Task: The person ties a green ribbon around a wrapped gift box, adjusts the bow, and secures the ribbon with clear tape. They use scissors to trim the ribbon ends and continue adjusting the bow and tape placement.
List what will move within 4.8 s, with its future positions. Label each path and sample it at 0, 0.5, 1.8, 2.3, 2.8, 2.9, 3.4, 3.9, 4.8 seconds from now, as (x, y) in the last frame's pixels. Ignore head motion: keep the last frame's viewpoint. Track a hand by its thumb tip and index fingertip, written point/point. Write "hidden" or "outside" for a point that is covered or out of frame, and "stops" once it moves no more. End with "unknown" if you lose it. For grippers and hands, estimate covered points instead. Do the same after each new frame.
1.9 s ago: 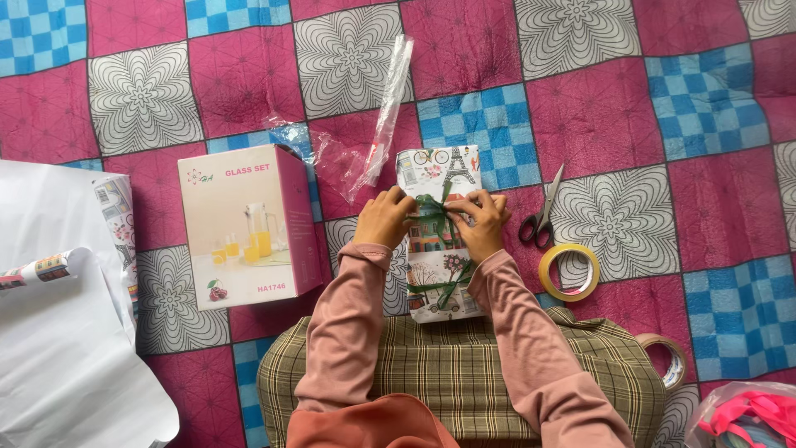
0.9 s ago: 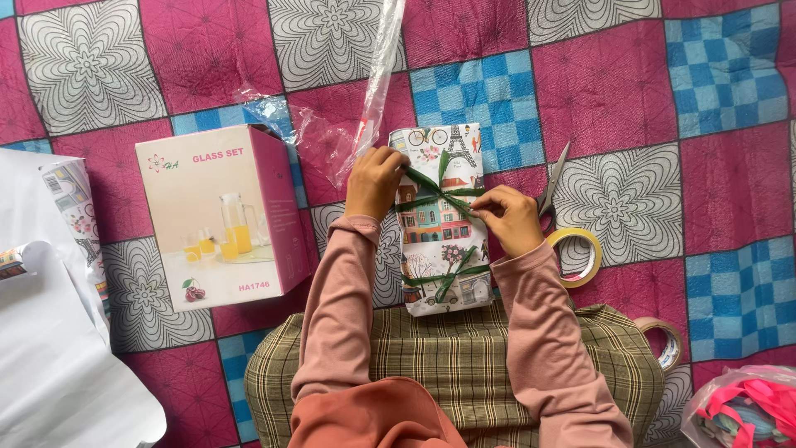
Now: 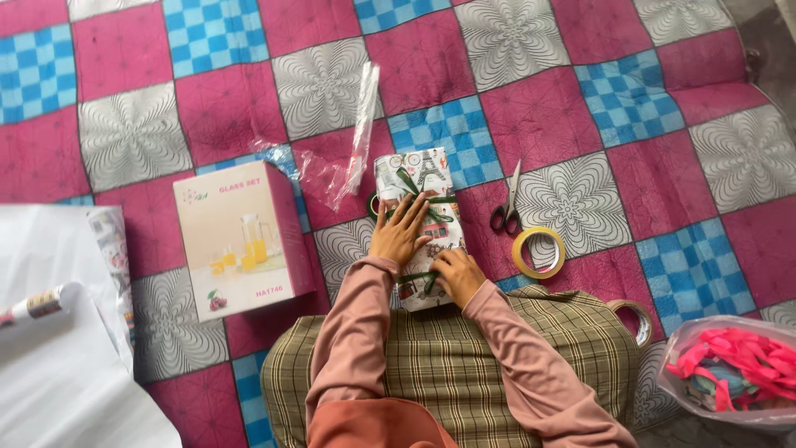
gift box wrapped in Paris-print paper: (420, 229) (422, 232) (415, 235) (423, 236) (428, 249) (429, 240) (411, 256) (442, 248) (429, 253)
left hand: (432, 237)/(427, 199) (433, 234)/(424, 194) (392, 220)/(376, 213) (384, 163)/(380, 157) (409, 179)/(398, 173) (412, 191)/(400, 172) (332, 279)/(306, 238) (356, 261)/(361, 235) (349, 240)/(357, 230)
right hand: (439, 282)/(433, 267) (446, 281)/(441, 272) (435, 296)/(459, 268) (458, 296)/(475, 291) (459, 293)/(447, 294) (460, 290)/(453, 284) (493, 276)/(483, 259) (511, 255)/(519, 228) (481, 244)/(488, 229)

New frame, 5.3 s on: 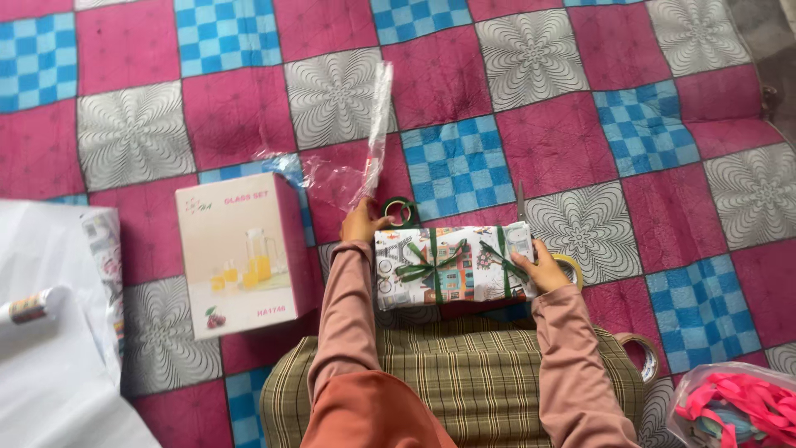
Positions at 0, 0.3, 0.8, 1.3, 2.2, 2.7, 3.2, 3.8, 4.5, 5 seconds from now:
green ribbon roll: (398, 212) (395, 210) (383, 233) outside (350, 281) hidden hidden hidden (329, 272) (329, 272)
left hand: (389, 217)/(373, 202) (383, 209)/(377, 193) (365, 215)/(358, 180) (465, 415)/(419, 365) (368, 267)/(364, 261) (360, 253)/(357, 254) (359, 268)/(354, 270) (344, 276)/(337, 271) (407, 270)/(407, 265) (405, 285)/(409, 273)
right hand: (513, 253)/(519, 242) (516, 259)/(526, 245) (518, 262)/(527, 242) (505, 383)/(489, 352) (540, 257)/(543, 253) (529, 277)/(532, 262) (529, 261)/(532, 260) (520, 276)/(518, 268) (441, 264)/(449, 252) (441, 269)/(446, 268)

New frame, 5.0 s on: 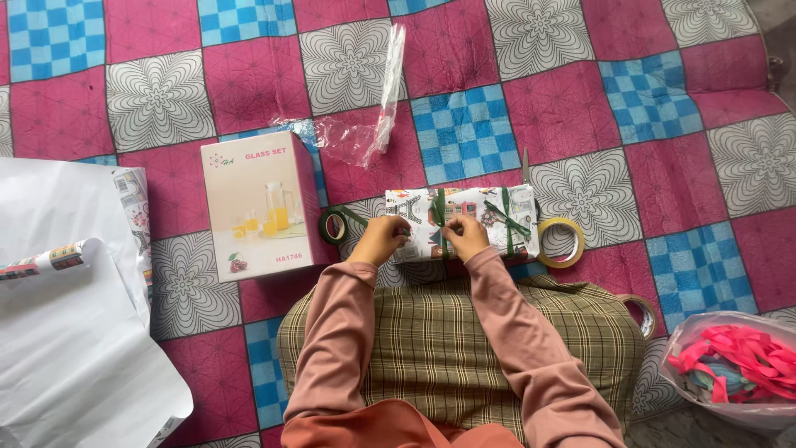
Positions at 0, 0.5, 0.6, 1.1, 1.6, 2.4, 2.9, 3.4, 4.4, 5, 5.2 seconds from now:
left hand: (406, 239)/(410, 227) (440, 230)/(434, 216) (440, 230)/(432, 215) (436, 229)/(432, 207) (412, 226)/(418, 214) (488, 234)/(496, 216) (479, 225)/(477, 220) (478, 225)/(469, 232) (426, 193)/(420, 184) (376, 224)/(373, 226) (375, 231)/(375, 231)
right hand: (443, 229)/(448, 228) (449, 235)/(444, 232) (448, 235)/(445, 230) (448, 236)/(446, 229) (480, 220)/(479, 219) (504, 226)/(498, 214) (499, 228)/(511, 224) (505, 228)/(502, 224) (531, 227)/(531, 222) (541, 223)/(541, 224) (541, 223)/(541, 225)

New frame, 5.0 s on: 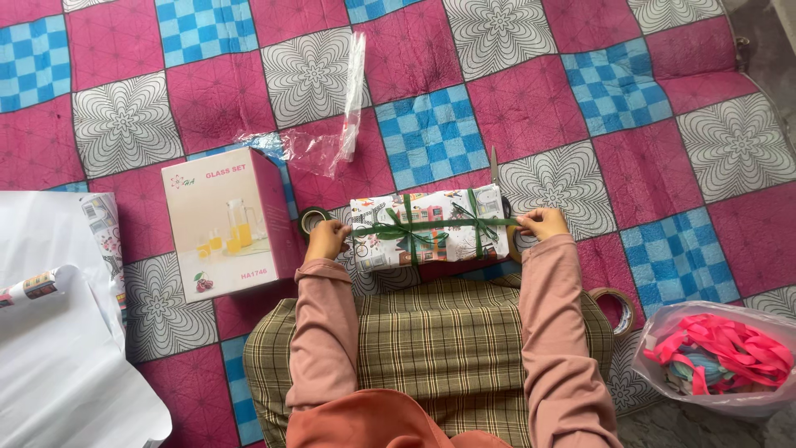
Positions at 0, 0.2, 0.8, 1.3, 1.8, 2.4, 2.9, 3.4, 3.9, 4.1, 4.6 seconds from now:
gift box wrapped in Paris-print paper: (429, 230) (429, 230) (429, 230) (420, 236) (420, 222) (405, 243) (410, 263) stops
left hand: (349, 227)/(347, 230) (349, 235)/(350, 234) (354, 239)/(352, 237) (356, 232)/(357, 231) (337, 210)/(347, 208) (328, 210)/(329, 194) (314, 234)/(315, 213) (321, 260)/(301, 245) (317, 254)/(309, 248) (329, 257)/(319, 251) (348, 254)/(328, 250)
right hand: (516, 215)/(517, 216) (516, 215)/(518, 217) (496, 218)/(503, 216) (490, 216)/(497, 214) (489, 205)/(491, 202) (481, 206)/(483, 209) (486, 236)/(486, 234) (483, 254)/(476, 236) (482, 243)/(481, 236) (478, 243)/(477, 236) (476, 232)/(473, 228)

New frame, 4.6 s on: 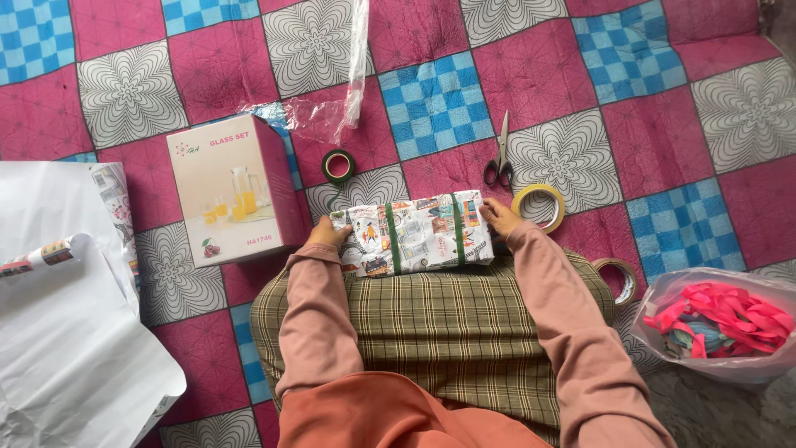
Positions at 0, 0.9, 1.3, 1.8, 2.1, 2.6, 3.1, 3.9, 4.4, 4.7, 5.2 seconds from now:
gift box wrapped in Paris-print paper: (412, 234) (386, 205) (382, 211) (383, 211) (386, 208) (423, 203) (433, 205) stops
green ribbon roll: (338, 165) (338, 165) (338, 165) (338, 165) (338, 165) (338, 165) (338, 165) (338, 165) (338, 165) (357, 159) (277, 121)
left hand: (352, 226)/(332, 222) (323, 186)/(298, 190) (321, 191)/(299, 206) (319, 189)/(302, 204) (319, 188)/(302, 198) (336, 189)/(334, 200) (349, 203)/(345, 210) (345, 194)/(344, 190) (349, 177)/(335, 166) (356, 167)/(341, 152) (277, 129)/(279, 125)
right hand: (480, 206)/(477, 203) (477, 210)/(471, 193) (482, 204)/(483, 197) (470, 214)/(473, 207) (488, 211)/(493, 207) (525, 197)/(527, 193) (529, 207)/(531, 199) (522, 211)/(522, 203) (525, 208)/(525, 197) (549, 206)/(554, 198) (553, 203)/(551, 193)

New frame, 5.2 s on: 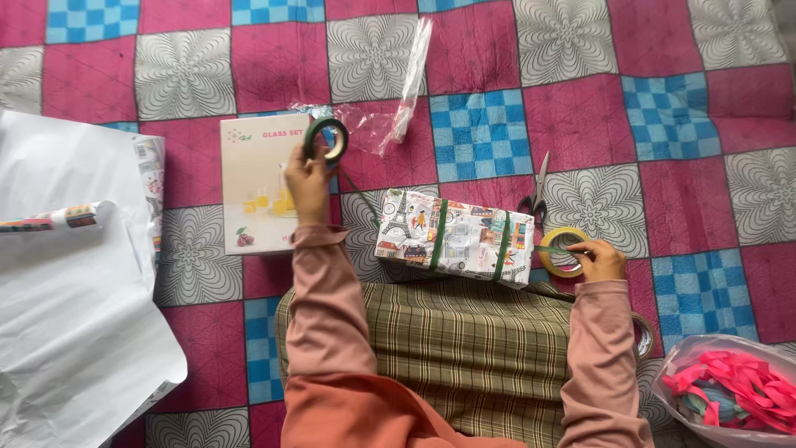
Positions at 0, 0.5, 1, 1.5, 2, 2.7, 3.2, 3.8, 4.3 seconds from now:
green ribbon roll: (326, 142) (276, 215) (484, 217) (533, 213) (532, 223) (543, 209) (530, 232) (362, 168) hidden
left hand: (319, 146)/(321, 143) (279, 192)/(282, 179) (469, 193)/(483, 182) (517, 212)/(524, 205) (524, 221)/(531, 217) (536, 211)/(544, 206) (517, 242)/(527, 224) (352, 176)/(350, 176) (375, 189)/(377, 168)
right hand: (574, 254)/(573, 245) (581, 253)/(576, 246) (541, 250)/(537, 244) (586, 250)/(582, 244) (536, 247)/(533, 237) (500, 255)/(495, 234) (500, 254)/(495, 237) (485, 254)/(484, 251) (490, 248)/(489, 245)

